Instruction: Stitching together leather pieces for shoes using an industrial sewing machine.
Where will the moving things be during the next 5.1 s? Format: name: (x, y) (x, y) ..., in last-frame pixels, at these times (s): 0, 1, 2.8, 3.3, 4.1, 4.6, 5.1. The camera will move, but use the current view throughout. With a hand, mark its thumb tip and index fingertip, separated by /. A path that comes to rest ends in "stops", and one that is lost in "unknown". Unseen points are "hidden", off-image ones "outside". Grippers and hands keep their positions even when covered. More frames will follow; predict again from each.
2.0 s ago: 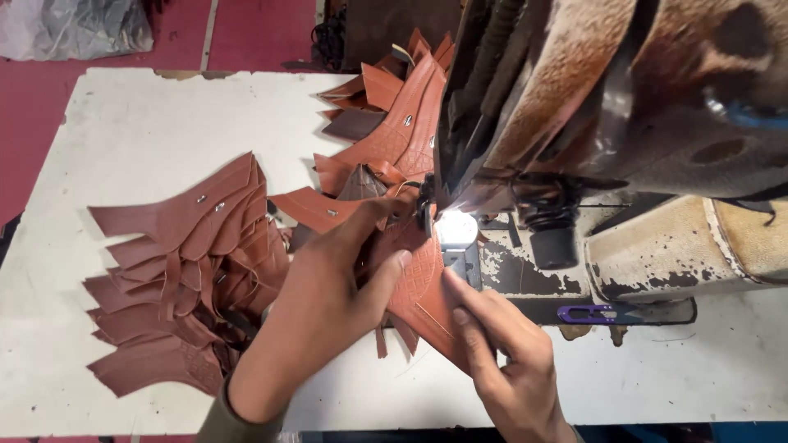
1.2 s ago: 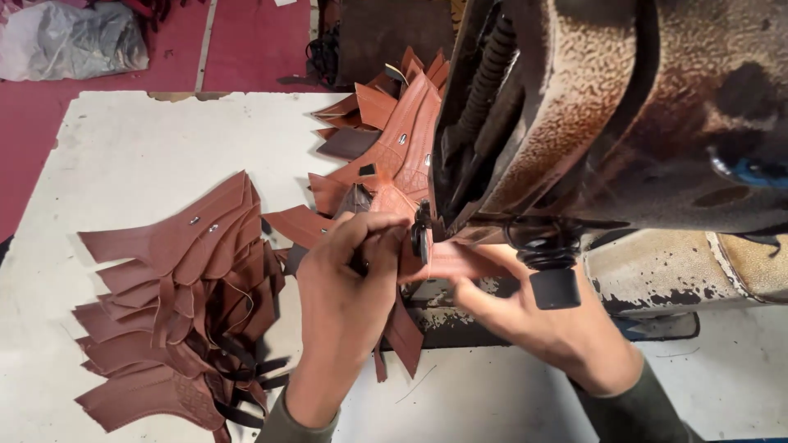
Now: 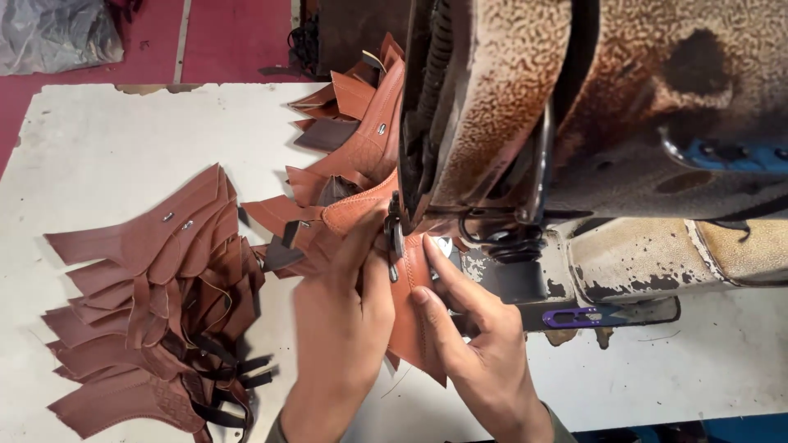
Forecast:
tan Y-shaped leather shoe piece: (396, 236) (371, 246) (396, 217) (340, 234) (325, 233) stops
stack of brown leather pieces: (160, 308) (160, 308) (160, 308) (160, 308) (165, 331) (172, 343) (312, 417)
tan Y-shaped leather shoe piece: (148, 236) (148, 236) (148, 236) (148, 236) (169, 280) (166, 309) (316, 401)
purple thread snips: (581, 317) (581, 317) (581, 317) (581, 317) (589, 322) (627, 340) (639, 341)
left hand: (373, 250)/(379, 217) (374, 280)/(381, 252) (393, 250)/(390, 225) (306, 254)/(311, 231) (210, 284)/(176, 255) (227, 346)/(180, 253) (359, 433)/(340, 332)
right hand: (421, 300)/(430, 244) (528, 290)/(540, 271) unknown

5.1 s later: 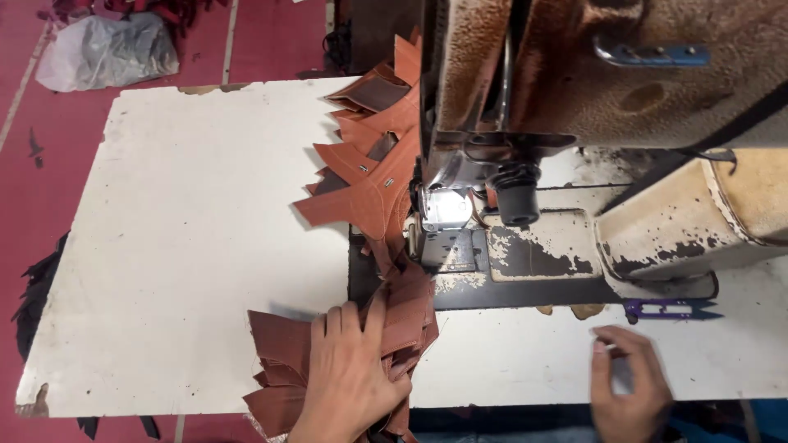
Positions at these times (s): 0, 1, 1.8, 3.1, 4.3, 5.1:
stack of brown leather pieces: (357, 357) (475, 309) (435, 304) stops
tan Y-shaped leather shoe piece: (363, 330) (477, 289) (406, 220) (382, 154) (391, 215) (420, 230)
left hand: (398, 377)/(380, 288) (488, 334)/(440, 260) (396, 242)/(365, 208) (412, 181)/(427, 178) (407, 242)/(421, 224) (418, 228)/(421, 199)
right hand: (603, 344)/(606, 336) (519, 357)/(520, 354) (468, 262)/(480, 212) (468, 243)/(455, 203) (499, 256)/(446, 199) (461, 301)/(462, 250)

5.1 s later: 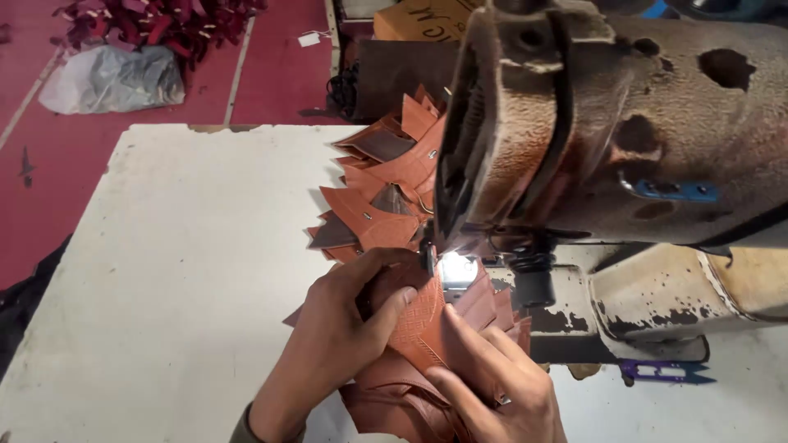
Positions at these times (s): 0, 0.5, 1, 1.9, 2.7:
tan Y-shaped leather shoe piece: (412, 314) (419, 290) (410, 255) (425, 256) (413, 265)
left hand: (409, 294)/(412, 263) (400, 265)/(410, 253) (390, 248)/(392, 239) (405, 262)/(404, 237) (396, 280)/(407, 264)
right hand: (450, 363)/(451, 311) (442, 337)/(456, 267) (452, 298)/(444, 265) (443, 307)/(449, 256) (476, 273)/(482, 261)

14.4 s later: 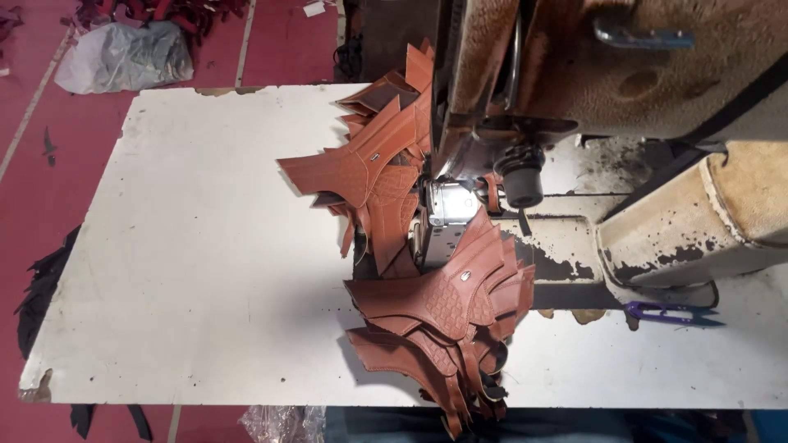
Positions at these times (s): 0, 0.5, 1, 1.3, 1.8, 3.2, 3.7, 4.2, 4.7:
stack of brown leather pieces: (446, 320) (446, 320) (444, 334) (448, 338) (380, 288) stops
tan Y-shaped leather shoe piece: (446, 295) (446, 295) (435, 315) (451, 332) (390, 223) (359, 212) (370, 246) (400, 272) (399, 254)

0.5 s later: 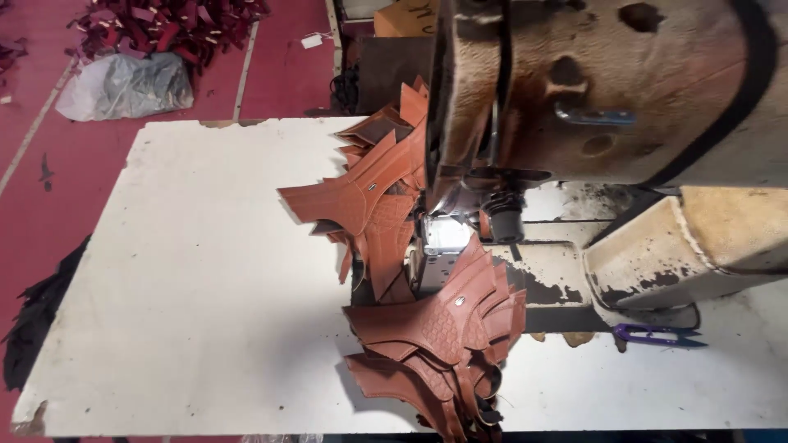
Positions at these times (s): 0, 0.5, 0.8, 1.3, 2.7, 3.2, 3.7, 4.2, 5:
stack of brown leather pieces: (441, 342) (436, 342) (439, 346) (373, 298) stops
tan Y-shaped leather shoe piece: (441, 321) (427, 324) (443, 340) (383, 236) (354, 227) (364, 259) (393, 283) (392, 265) (381, 250)

